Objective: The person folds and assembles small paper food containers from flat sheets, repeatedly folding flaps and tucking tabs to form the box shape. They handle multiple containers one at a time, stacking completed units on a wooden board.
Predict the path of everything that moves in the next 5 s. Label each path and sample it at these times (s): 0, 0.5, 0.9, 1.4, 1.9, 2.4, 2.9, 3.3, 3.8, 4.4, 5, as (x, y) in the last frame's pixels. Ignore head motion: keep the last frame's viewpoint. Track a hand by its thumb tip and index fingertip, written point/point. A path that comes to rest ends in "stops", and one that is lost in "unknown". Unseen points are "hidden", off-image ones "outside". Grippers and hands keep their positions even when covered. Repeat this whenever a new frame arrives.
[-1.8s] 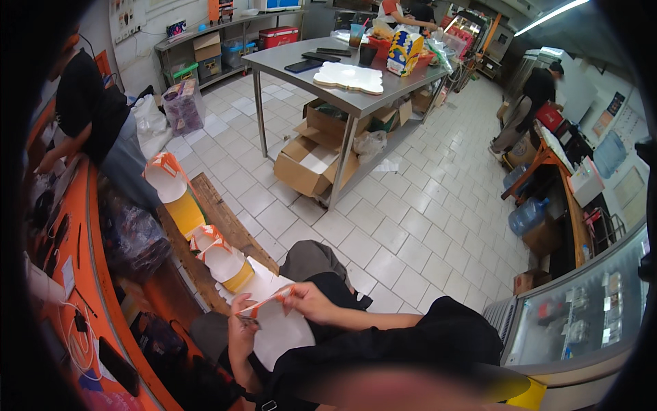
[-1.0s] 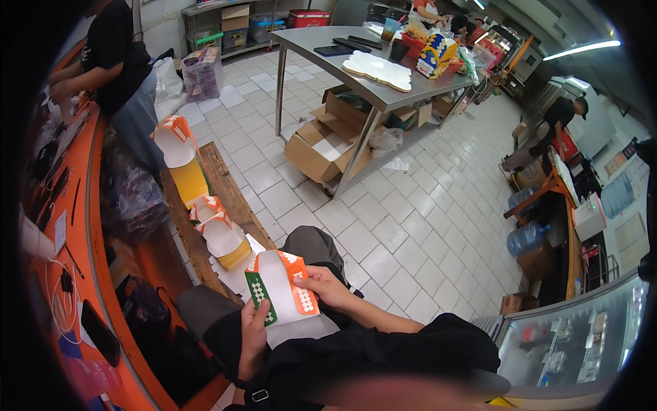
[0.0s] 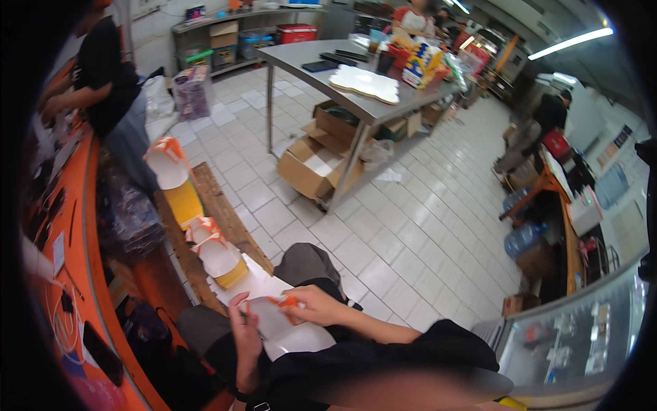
orange, green and white paper food box: (285, 329) (282, 332) (277, 333) (273, 330) (276, 332) (272, 330) (277, 332) (279, 331) (276, 330) (270, 325) (266, 344)
left hand: (251, 312)/(249, 300) (253, 310)/(243, 320) (244, 307)/(239, 317) (242, 307)/(240, 316) (241, 317)/(237, 323) (228, 311)/(236, 319) (235, 312)/(240, 312) (244, 315)/(247, 318) (239, 314)/(249, 315) (229, 312)/(234, 320) (244, 318)/(233, 331)
right hand: (284, 311)/(289, 312) (402, 212)/(371, 200) (435, 161)/(427, 202) (471, 214)/(445, 223) (386, 190)/(372, 178) (422, 189)/(400, 170) (261, 308)/(254, 304) (263, 308)/(257, 299) (264, 307)/(261, 310) (278, 270)/(264, 247) (253, 340)/(258, 336)

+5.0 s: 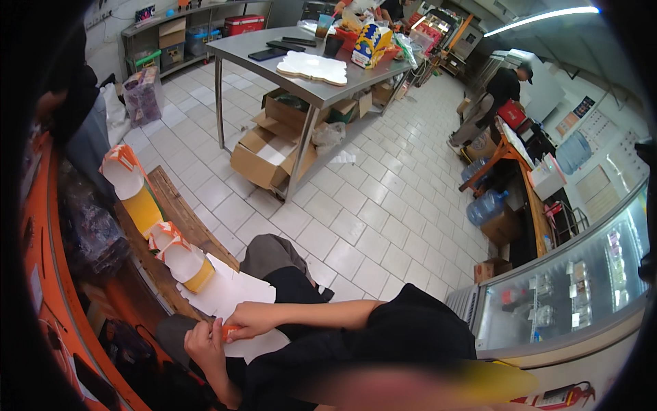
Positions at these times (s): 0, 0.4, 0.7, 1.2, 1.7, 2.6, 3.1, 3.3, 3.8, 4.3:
orange, green and white paper food box: (244, 342) (232, 346) (245, 251) (235, 304) (228, 315) (214, 323) (210, 323) (221, 312) (217, 311) (292, 219)
left hand: (218, 319)/(210, 335) (171, 331)/(171, 341) (188, 320)/(180, 302) (219, 312)/(206, 298) (205, 320)/(209, 310) (191, 325)/(194, 316) (185, 315)/(198, 307) (192, 308)/(206, 299) (192, 325)/(194, 317) (163, 317)/(179, 289)
right hand: (231, 340)/(235, 336) (231, 340)/(234, 336) (268, 227)/(255, 230) (233, 282)/(230, 269) (220, 289)/(213, 281) (356, 111)/(332, 128) (301, 158)/(298, 165) (253, 252)/(245, 264) (235, 305)/(224, 296) (279, 228)/(266, 230)

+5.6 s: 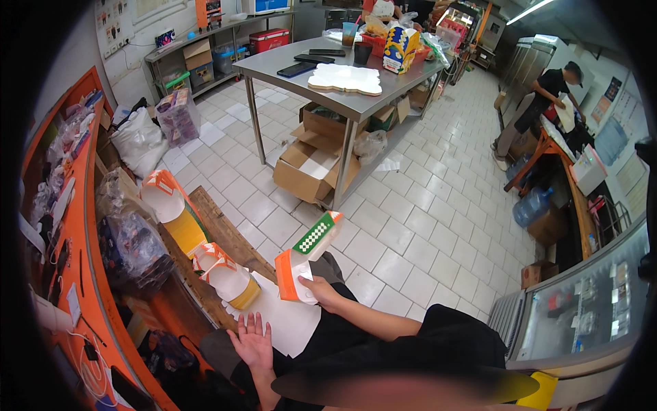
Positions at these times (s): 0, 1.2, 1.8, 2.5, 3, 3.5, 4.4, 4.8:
orange, green and white paper food box: (303, 264) (303, 262) (251, 260) (278, 328) (291, 326) (293, 313) (230, 275) (223, 273)
left hand: (227, 329)/(242, 316) (231, 328)/(245, 315) (232, 329)/(245, 317) (248, 330)/(244, 318) (259, 337)/(271, 327) (230, 345)/(245, 317) (234, 294)/(219, 283) (248, 304)/(215, 274)
right hand: (299, 277)/(294, 282) (301, 268)/(293, 271) (264, 270)/(261, 269) (284, 320)/(290, 319) (291, 314)/(290, 317) (296, 292)/(289, 290) (249, 262)/(248, 248) (242, 264)/(240, 257)

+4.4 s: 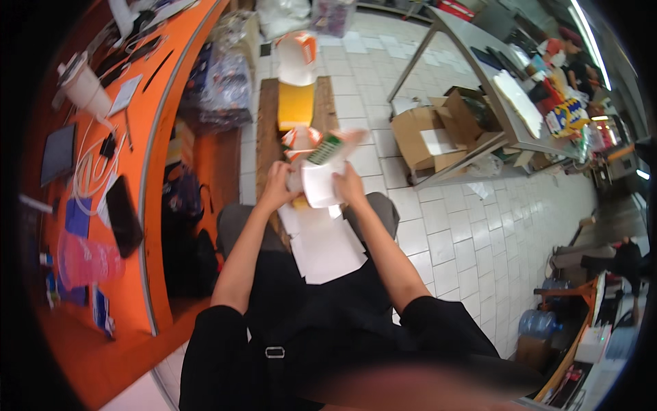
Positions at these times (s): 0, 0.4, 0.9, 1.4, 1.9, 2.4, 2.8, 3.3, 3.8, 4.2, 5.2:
orange, green and white paper food box: (321, 173) (312, 164) (310, 174) (309, 181) stops
orange, green and white paper box blank: (324, 244) (324, 244) (324, 244) (324, 244) (324, 244) (324, 244) (326, 233) (360, 255) (379, 255) (363, 246) (385, 220)
left hand: (299, 189)/(294, 169) (302, 205)/(294, 158) (308, 213)/(285, 166) (296, 179)/(288, 175) (286, 200)/(275, 189) (337, 279)/(326, 254) (335, 265)/(329, 260) (366, 292)/(359, 285) (396, 299)/(393, 290) (384, 289)/(383, 286) (389, 269)/(387, 266)
right hand: (336, 173)/(344, 161) (323, 168)/(325, 161) (323, 176)/(327, 165) (326, 179)/(329, 167) (319, 184)/(326, 170) (346, 258)/(345, 247) (355, 241)/(350, 234) (387, 259)/(374, 264) (394, 285)/(390, 290) (391, 274)/(385, 274) (399, 270)/(394, 269)

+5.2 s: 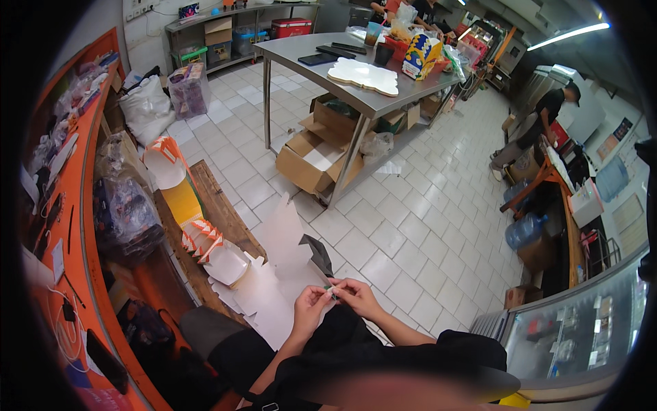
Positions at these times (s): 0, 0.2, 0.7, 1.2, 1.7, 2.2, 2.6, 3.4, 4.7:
orange, green and white paper box blank: (291, 259) (281, 257) (245, 250) (264, 253) (266, 266) (262, 266) (265, 272) (305, 258) (283, 284)
left hand: (328, 294)/(326, 292) (324, 290)/(318, 286) (325, 295)/(316, 282) (289, 279)/(282, 250) (278, 266)/(277, 262) (295, 266)/(287, 255) (297, 268)/(290, 255) (321, 284)/(313, 265) (282, 268)/(278, 262)
right hand: (337, 290)/(333, 291) (332, 289)/(328, 291) (336, 289)/(336, 293) (322, 273)/(305, 265) (313, 271)/(313, 269) (313, 259)/(305, 257) (311, 261)/(306, 257) (321, 256)/(311, 240) (304, 262)/(288, 255)

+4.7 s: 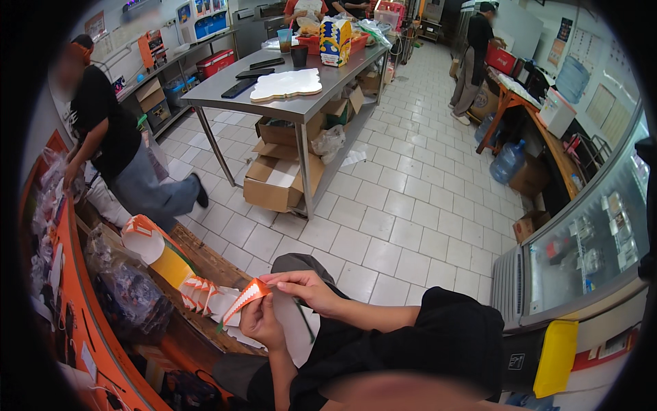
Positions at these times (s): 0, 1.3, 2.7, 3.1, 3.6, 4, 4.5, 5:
orange, green and white paper box blank: (269, 309) (266, 305) (296, 277) (289, 290) (284, 308) (285, 305) (280, 306) (277, 315)
left hand: (267, 295)/(261, 291) (270, 297)/(263, 288) (329, 311)/(320, 309) (328, 306)/(325, 305) (327, 306)/(323, 306) (328, 307)/(322, 304) (327, 308)/(317, 302) (315, 305)/(303, 299)
right hand: (280, 283)/(265, 282) (282, 295)/(276, 290) (327, 296)/(325, 297) (327, 295)/(327, 298) (326, 296)/(325, 300) (329, 298)/(329, 303) (327, 300)/(327, 305) (320, 304)/(315, 303)

